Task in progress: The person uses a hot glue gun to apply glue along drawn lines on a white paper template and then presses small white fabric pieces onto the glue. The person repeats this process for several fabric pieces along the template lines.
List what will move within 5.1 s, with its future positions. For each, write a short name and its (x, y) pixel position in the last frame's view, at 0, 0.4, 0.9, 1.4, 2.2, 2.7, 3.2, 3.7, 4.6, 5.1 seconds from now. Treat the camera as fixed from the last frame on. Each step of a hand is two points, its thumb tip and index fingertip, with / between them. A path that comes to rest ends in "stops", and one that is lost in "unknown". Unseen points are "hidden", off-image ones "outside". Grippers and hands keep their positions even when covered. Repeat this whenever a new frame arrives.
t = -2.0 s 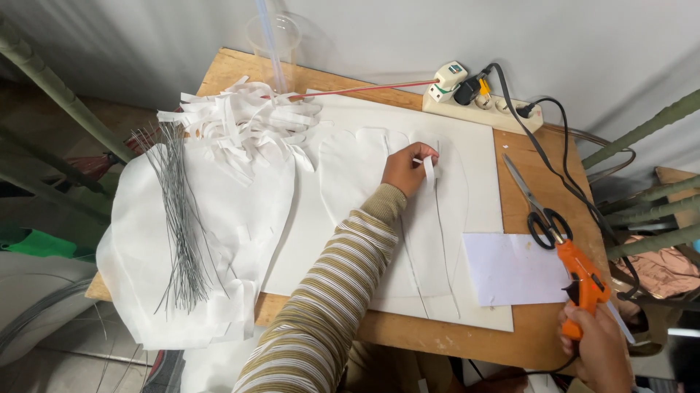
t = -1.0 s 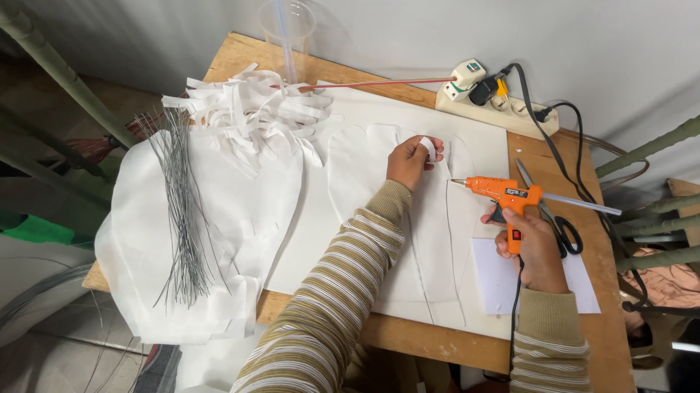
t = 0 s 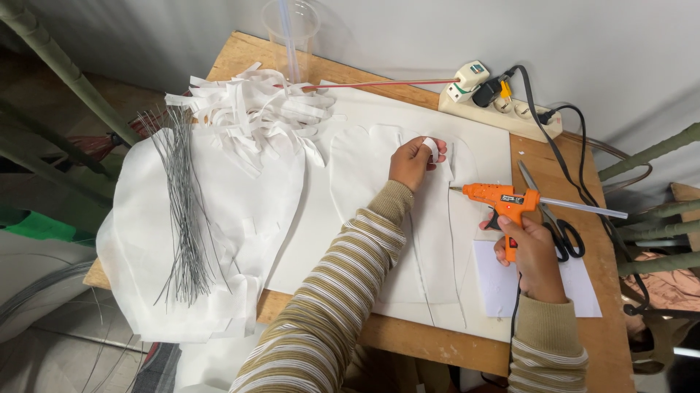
right hand: (499, 212)/(493, 215) (498, 210)/(492, 212) (497, 214)/(490, 217) (499, 215)/(491, 217) (497, 213)/(490, 222) (498, 219)/(491, 232) (496, 214)/(488, 230) (495, 218)/(488, 235) stops

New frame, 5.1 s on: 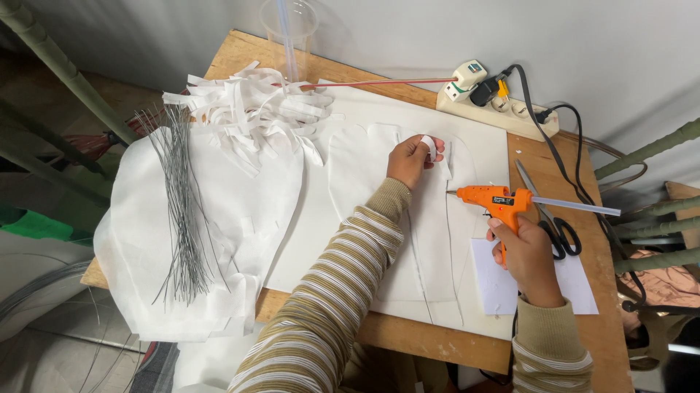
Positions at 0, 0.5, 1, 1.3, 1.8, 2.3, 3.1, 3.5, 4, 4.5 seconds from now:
orange hot glue gun: (501, 203) (501, 205) (501, 208) (501, 210) (511, 220) (561, 285) stops
small white fabric strip: (431, 148) (431, 148) (431, 148) (431, 148) (431, 148) (450, 166) (460, 188) (449, 196) stops
left hand: (427, 143)/(441, 145) (426, 143)/(441, 145) (426, 144)/(441, 145) (426, 143)/(441, 145) (427, 144)/(441, 146) (447, 160)/(462, 157) (454, 183)/(466, 180) (437, 179)/(451, 174) (442, 177)/(449, 175) (445, 178)/(450, 174)
right hand: (491, 217)/(486, 236) (492, 221)/(486, 239) (491, 225)/(486, 243) (492, 226)/(486, 244) (504, 235)/(495, 237) (560, 299)/(552, 306) (457, 194)/(458, 185) (458, 215)/(449, 203) (453, 219)/(446, 210) (448, 224)/(441, 219)

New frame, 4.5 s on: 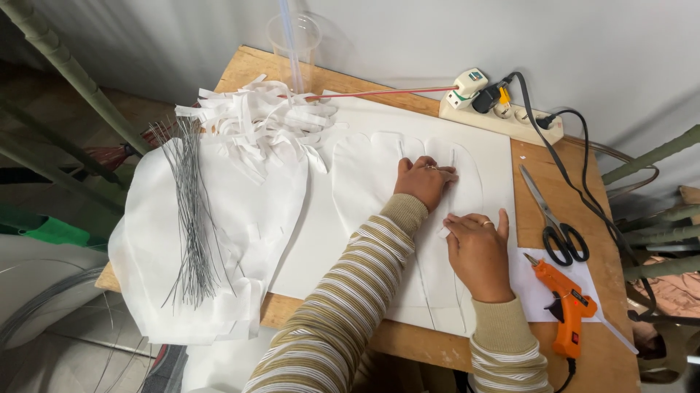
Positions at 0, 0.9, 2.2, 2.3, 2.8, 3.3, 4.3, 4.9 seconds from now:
small white fabric strip: (453, 204) (453, 206) (450, 202) (450, 203) (451, 204) (451, 204) (447, 226) (456, 216)
left hand: (449, 185)/(454, 181) (447, 199)/(453, 181) (455, 208)/(449, 160) (453, 201)/(450, 159) (456, 221)/(450, 158) (455, 222)/(451, 158) (439, 220)/(464, 214) (453, 209)/(461, 210)
right hand: (451, 231)/(445, 225) (447, 240)/(443, 230) (474, 226)/(453, 215) (476, 231)/(450, 220) (475, 207)/(459, 193) (473, 231)/(459, 215) (511, 296)/(511, 292) (560, 317)/(563, 337)

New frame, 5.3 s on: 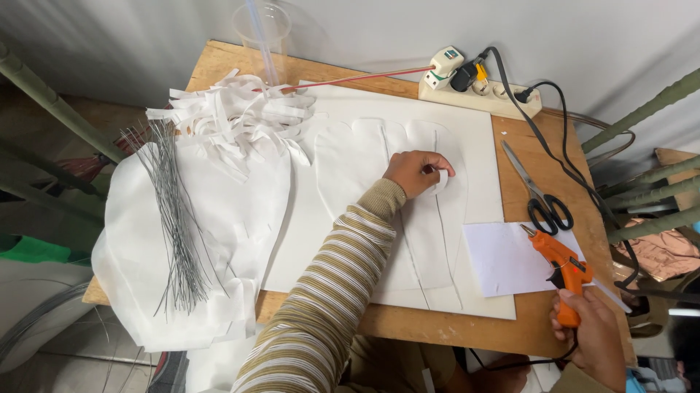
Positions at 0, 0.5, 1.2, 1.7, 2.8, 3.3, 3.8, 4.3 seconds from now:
orange hot glue gun: (565, 264) (513, 225) (491, 202) stops
small white fabric strip: (442, 180) (432, 165) (430, 158) stops
left hand: (433, 175)/(450, 176) (425, 153)/(442, 157) (429, 144)/(439, 150) stops
right hand: (562, 289)/(559, 292) (503, 256)/(492, 233) (479, 232)/(480, 215) (477, 230)/(478, 212) (477, 236)/(475, 224) (478, 225)/(474, 222) stops

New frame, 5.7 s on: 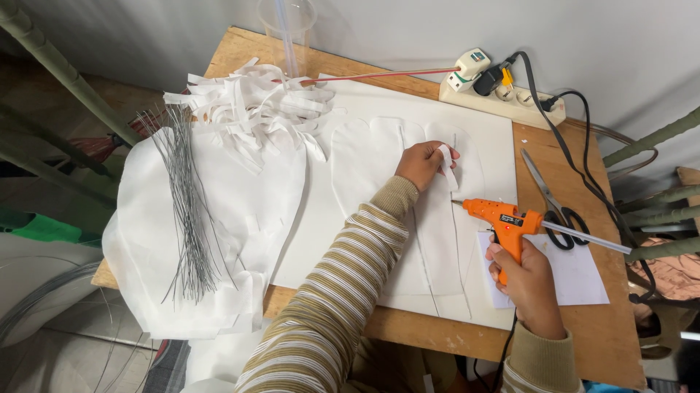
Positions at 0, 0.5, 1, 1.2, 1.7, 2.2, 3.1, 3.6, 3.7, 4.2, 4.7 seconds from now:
orange hot glue gun: (507, 222) (509, 224) (510, 227) (511, 229) (511, 231) (512, 236) (514, 241) (527, 254) (538, 259) (569, 267) (538, 253)
left hand: (444, 151)/(457, 158) (437, 153)/(458, 159) (439, 151)/(458, 158) (437, 153)/(458, 158) (439, 152)/(457, 158) (439, 152)/(458, 158) (439, 152)/(458, 158) (441, 152)/(459, 160) (443, 154)/(461, 159) (461, 159)/(473, 160) (448, 158)/(467, 160)
right hand: (495, 246)/(490, 243) (494, 250)/(489, 243) (497, 254)/(491, 248) (496, 256)/(492, 251) (495, 259)/(492, 254) (498, 264)/(493, 258) (499, 268)/(495, 263) (514, 278)/(503, 270) (527, 284)/(520, 271) (563, 283)/(552, 315) (546, 277)/(531, 265)

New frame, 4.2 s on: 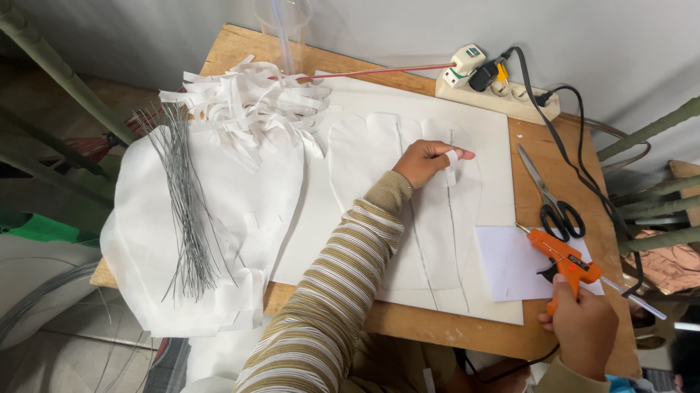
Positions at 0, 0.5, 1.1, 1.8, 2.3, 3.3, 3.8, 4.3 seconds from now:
orange hot glue gun: (565, 260) (535, 247) (553, 261) stops
small white fabric strip: (452, 166) (449, 166) (454, 170) (459, 180) (451, 192) (449, 200) stops
left hand: (457, 155)/(469, 155) (444, 154)/(464, 155) (464, 166)/(469, 148) (467, 167)/(476, 159) (448, 158)/(452, 151) (447, 182)/(447, 179) (448, 187)/(448, 180) (447, 194)/(447, 181)
right hand: (559, 276)/(549, 308) (543, 270)/(528, 258) (560, 279)/(554, 302) (462, 192)/(459, 187) (457, 219)/(449, 210) (447, 240)/(449, 238) stops

